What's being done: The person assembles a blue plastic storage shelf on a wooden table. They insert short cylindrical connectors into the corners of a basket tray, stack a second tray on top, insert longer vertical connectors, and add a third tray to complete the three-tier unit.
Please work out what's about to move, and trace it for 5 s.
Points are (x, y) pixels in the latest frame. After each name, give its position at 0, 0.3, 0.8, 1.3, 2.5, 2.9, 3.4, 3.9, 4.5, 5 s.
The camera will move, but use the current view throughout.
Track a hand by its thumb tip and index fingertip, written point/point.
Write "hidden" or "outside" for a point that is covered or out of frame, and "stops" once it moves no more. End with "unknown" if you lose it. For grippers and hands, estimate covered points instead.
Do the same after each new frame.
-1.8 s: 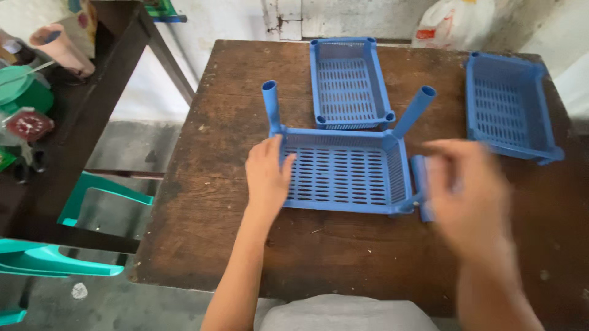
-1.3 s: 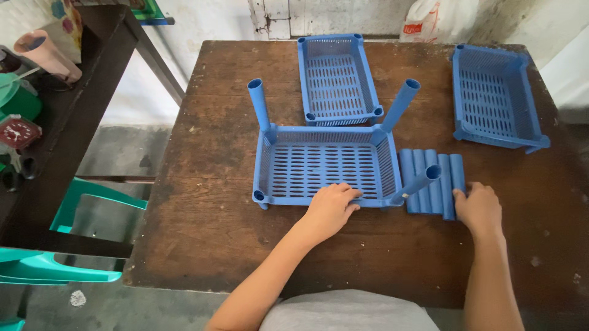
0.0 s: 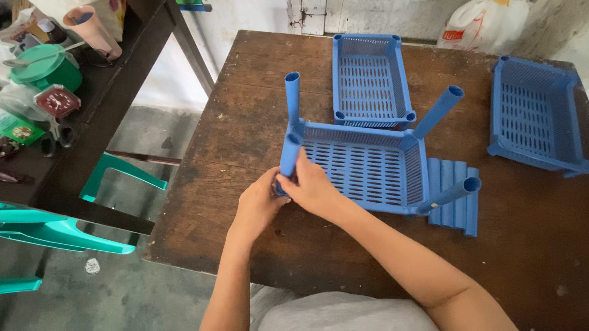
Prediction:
blue plastic basket tray: (357, 170) (356, 167) (353, 165) (353, 188) stops
blue plastic basket tray with capped corners: (536, 115) (536, 115) (536, 115) (534, 113) (375, 118) (375, 113) (370, 115) (373, 118) (376, 121) (378, 120)
blue plastic connector tube: (289, 161) (279, 172) (281, 171) (279, 167) (276, 178) (276, 176) hidden hidden hidden hidden
blue plastic connector tube: (451, 195) (451, 195) (451, 195) (451, 195) (451, 195) (451, 195) (451, 195) (451, 195) (451, 195) (462, 190)
left hand: (288, 199)/(281, 170) (284, 194)/(283, 176) (299, 192)/(286, 170) (297, 164)/(272, 135) (287, 176)/(268, 152) (286, 174)/(272, 155) (289, 168)/(268, 146) (289, 166)/(280, 151) (290, 167)/(281, 153) (291, 173)/(283, 149)
right hand: (281, 178)/(291, 159) (278, 186)/(285, 171) (409, 190)/(409, 172) (479, 139)/(499, 138) (476, 178)/(458, 166) (475, 169)/(456, 157) (475, 168)/(454, 156) (487, 178)/(491, 153) (484, 179)/(485, 166) (473, 199)/(479, 172)

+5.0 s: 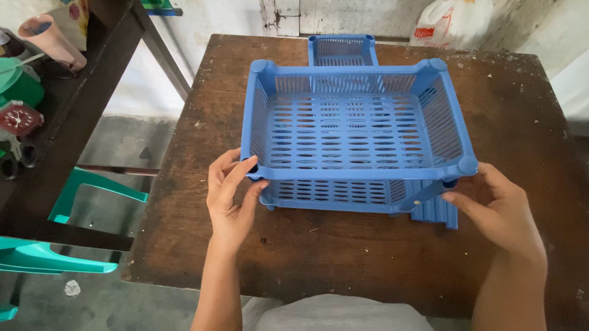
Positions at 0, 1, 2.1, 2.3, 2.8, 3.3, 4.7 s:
blue plastic basket tray: (335, 192) (335, 192) (330, 197) (314, 195) (320, 199) (299, 190) (302, 187)
blue plastic basket tray with capped corners: (350, 124) (350, 129) (346, 131) (331, 133) (327, 137) (330, 136) (292, 105)
blue plastic connector tube: hidden hidden hidden (239, 174) (230, 158) (230, 158) hidden
blue plastic connector tube: (430, 192) (425, 195) (420, 203) (400, 215) (381, 221) (365, 230) (261, 191)
left hand: (266, 182)/(255, 159) (265, 182)/(252, 162) (251, 171)/(233, 154) (230, 156)/(216, 139) (322, 211)/(294, 188) (374, 236)/(357, 207) (276, 189)/(266, 180)
right hand: (447, 196)/(451, 169) (449, 189)/(455, 174) (437, 199)/(447, 182) (413, 221)/(421, 199) (401, 153)/(408, 123) (409, 159)/(415, 149) (388, 156)/(377, 131)

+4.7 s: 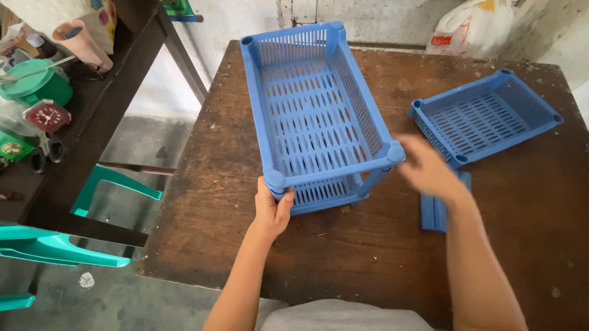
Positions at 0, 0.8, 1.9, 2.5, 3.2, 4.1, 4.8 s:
blue plastic basket tray: (318, 191) (372, 186) (359, 181) (361, 181) (348, 184) stops
blue plastic basket tray with capped corners: (311, 110) (374, 126) (371, 115) (372, 115) (366, 119) stops
blue plastic connector tube: hidden (453, 166) (442, 168) (443, 168) (433, 181) stops
blue plastic connector tube: (374, 179) (303, 202) (295, 185) (297, 187) (280, 178) stops
left hand: (291, 192)/(282, 183) (279, 138)/(274, 113) (307, 176)/(294, 149) (307, 177)/(296, 153) (263, 166)/(264, 142) (282, 59)/(284, 64) (280, 60)/(284, 68)
right hand: (406, 165)/(395, 139) (307, 214)/(317, 207) (464, 157)/(482, 126) (463, 156)/(483, 131) (466, 182)/(478, 145) (451, 63)/(444, 67) (445, 64)/(443, 70)

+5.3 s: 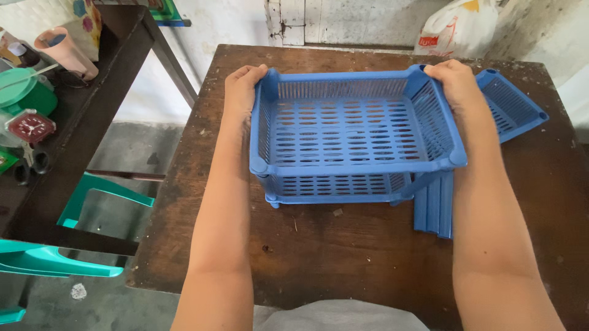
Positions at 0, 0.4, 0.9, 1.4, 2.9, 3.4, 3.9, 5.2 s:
blue plastic basket tray with capped corners: (350, 125) (350, 124) (349, 125) (345, 127) (347, 129) (348, 132) (347, 131) (338, 129)
blue plastic basket tray: (509, 106) (509, 106) (509, 106) (509, 106) (509, 106) (509, 106) (509, 106) (478, 109)
blue plastic connector tube: (421, 183) (421, 183) (421, 183) (421, 183) (424, 186) (425, 192) (424, 192) (394, 218)
left hand: (262, 67)/(267, 75) (263, 67)/(267, 73) (263, 66)/(270, 67) (260, 134)/(252, 107) (243, 171)/(258, 158) (249, 161)/(256, 148) (254, 175)/(253, 155) (266, 183)/(237, 156)
right hand: (429, 67)/(428, 71) (428, 67)/(427, 74) (427, 69)/(427, 75) (435, 124)/(449, 101) (477, 153)/(442, 142) (469, 152)/(435, 150) (480, 159)/(432, 145) (456, 150)/(464, 145)

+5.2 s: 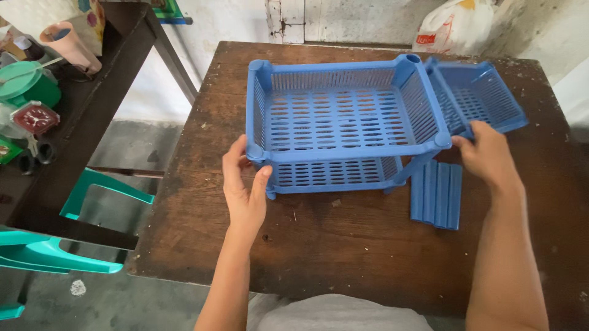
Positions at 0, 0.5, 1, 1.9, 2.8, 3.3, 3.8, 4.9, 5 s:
blue plastic basket tray: (333, 175) (342, 174) (325, 179) (345, 184) (345, 184) (345, 184) (345, 184) (310, 184) (310, 184)
blue plastic basket tray with capped corners: (341, 113) (351, 111) (334, 117) (332, 120) (344, 125) (344, 124) (330, 125) stops
blue plastic basket tray: (477, 97) (528, 42) (502, 94) (474, 106) stops
blue plastic connector tube: (264, 173) (278, 178) (254, 175) (249, 178) stops
blue plastic connector tube: (417, 194) (417, 194) (417, 194) (421, 185) (400, 204) stops
left hand: (270, 165)/(243, 138) (284, 164)/(269, 145) (249, 156)/(239, 137) (391, 176)/(393, 154) (264, 163)/(246, 144) (263, 158)/(236, 142) (357, 215)/(347, 194) (400, 201)/(400, 193) (401, 204)/(400, 192)
right hand: (455, 140)/(463, 136) (485, 124)/(514, 123) (461, 139)/(471, 131) (401, 199)/(419, 187) (247, 169)/(236, 137) (240, 161)/(232, 121) (387, 196)/(397, 180) (371, 195)/(386, 192) (363, 194)/(386, 188)

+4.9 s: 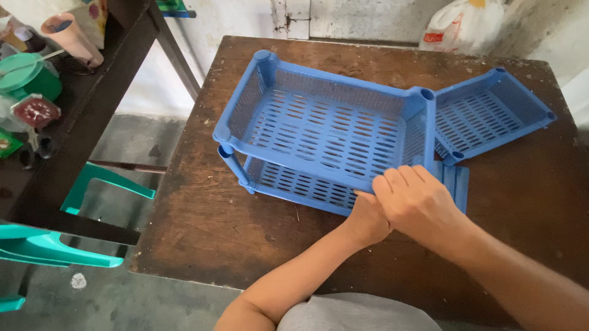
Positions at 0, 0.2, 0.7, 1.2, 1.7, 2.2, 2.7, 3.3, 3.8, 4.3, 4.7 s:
blue plastic basket tray with capped corners: (329, 129) (330, 129) (323, 128) (336, 117) (325, 126) (326, 127) (325, 128) (331, 132) (336, 138) (336, 142) (328, 136)
blue plastic connector tube: hidden hidden (396, 202) (383, 191) stops
left hand: (403, 205)/(403, 197) (404, 209)/(403, 196) (410, 207)/(402, 191) (229, 153)/(237, 157) (261, 91)/(262, 76) (263, 93)/(264, 76) (263, 91)/(261, 74) (267, 101)/(266, 86) (275, 105)/(269, 89) (276, 102)/(268, 86) (251, 96)/(249, 80)
right hand: (373, 200)/(389, 197) (365, 198)/(389, 194) (379, 187)/(396, 182) (387, 129)/(391, 102) (266, 85)/(245, 69) (264, 80)/(257, 74) (265, 79)/(254, 71) (247, 69)/(254, 73) (248, 67)/(260, 72) (249, 73)/(265, 75) (236, 58)/(256, 48)

